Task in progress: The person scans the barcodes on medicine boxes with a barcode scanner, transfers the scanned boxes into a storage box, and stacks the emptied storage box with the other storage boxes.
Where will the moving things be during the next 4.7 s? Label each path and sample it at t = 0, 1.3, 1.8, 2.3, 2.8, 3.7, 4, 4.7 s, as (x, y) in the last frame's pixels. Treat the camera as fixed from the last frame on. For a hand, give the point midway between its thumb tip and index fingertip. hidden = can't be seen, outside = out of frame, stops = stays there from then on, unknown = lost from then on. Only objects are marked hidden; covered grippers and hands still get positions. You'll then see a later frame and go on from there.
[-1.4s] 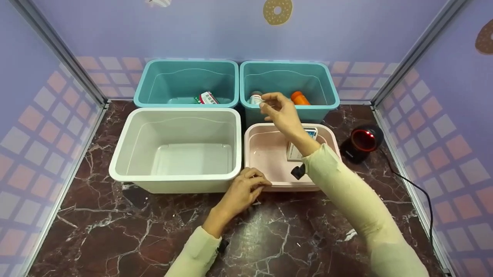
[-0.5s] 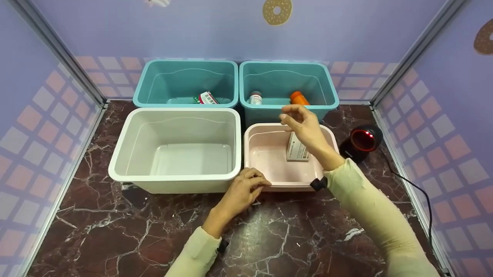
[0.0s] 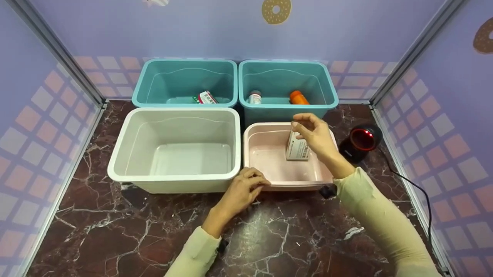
right hand: (290, 118) (310, 133) (311, 135) (307, 134) (305, 135) (304, 137) (303, 139) (302, 140)

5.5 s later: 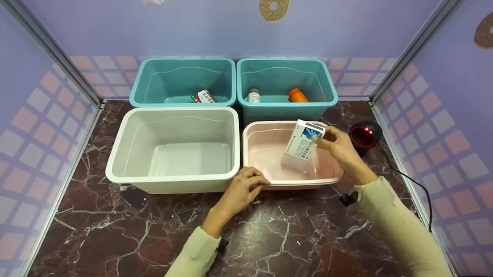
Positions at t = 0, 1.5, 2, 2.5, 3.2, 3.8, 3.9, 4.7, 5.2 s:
white and blue medicine box: (304, 140) (349, 134) (362, 138) (367, 144) (365, 151) (365, 157) (365, 157) (363, 156) (363, 153)
right hand: (311, 133) (358, 129) (372, 133) (377, 140) (373, 148) stops

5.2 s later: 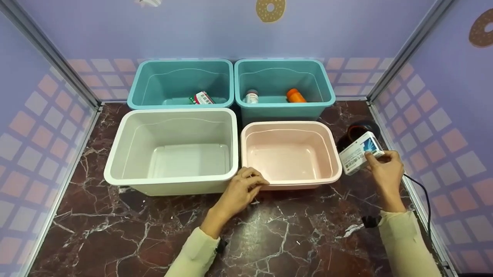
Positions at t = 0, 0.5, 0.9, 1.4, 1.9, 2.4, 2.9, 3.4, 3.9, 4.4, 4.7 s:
white and blue medicine box: (360, 152) (364, 150) (362, 153) (362, 155) (366, 151) (366, 149) (366, 143) (367, 129) (355, 120) (339, 114) (329, 112)
right hand: (369, 150) (372, 148) (369, 151) (369, 152) (374, 150) (375, 148) (375, 142) (378, 128) (365, 118) (350, 112) (338, 109)

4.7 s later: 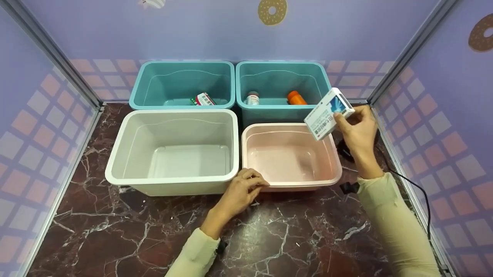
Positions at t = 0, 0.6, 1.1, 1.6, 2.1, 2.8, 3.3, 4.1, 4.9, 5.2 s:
white and blue medicine box: (329, 114) (311, 107) (296, 102) (283, 97) (269, 92) (254, 86) (248, 83) (240, 84) (237, 84) (235, 83)
right hand: (339, 111) (321, 104) (305, 98) (293, 94) (278, 87) (263, 80) (257, 77) (249, 77) (246, 79) (244, 79)

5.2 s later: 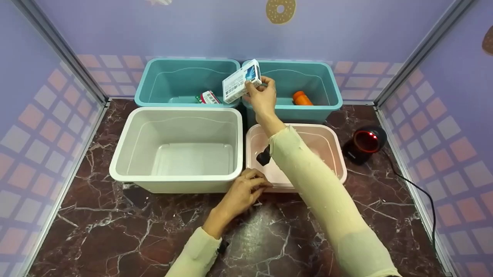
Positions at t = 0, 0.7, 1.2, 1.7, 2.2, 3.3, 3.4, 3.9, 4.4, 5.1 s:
white and blue medicine box: (241, 82) (234, 84) (232, 97) stops
right hand: (250, 78) (242, 83) (237, 89) (241, 94) (251, 98) (284, 112) (288, 114) (303, 120) (320, 126) (338, 133)

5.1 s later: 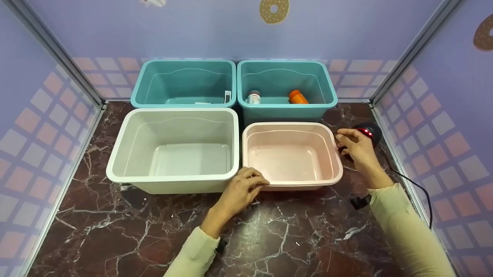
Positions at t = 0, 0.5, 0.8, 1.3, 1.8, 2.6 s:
pink plastic storage box: (291, 155) (291, 155) (291, 155) (293, 157) (298, 156) (300, 138)
left hand: (263, 182) (263, 182) (262, 182) (262, 182) (264, 183) (258, 170)
right hand: (333, 131) (333, 135) (332, 136) (331, 139) (337, 136) (349, 114)

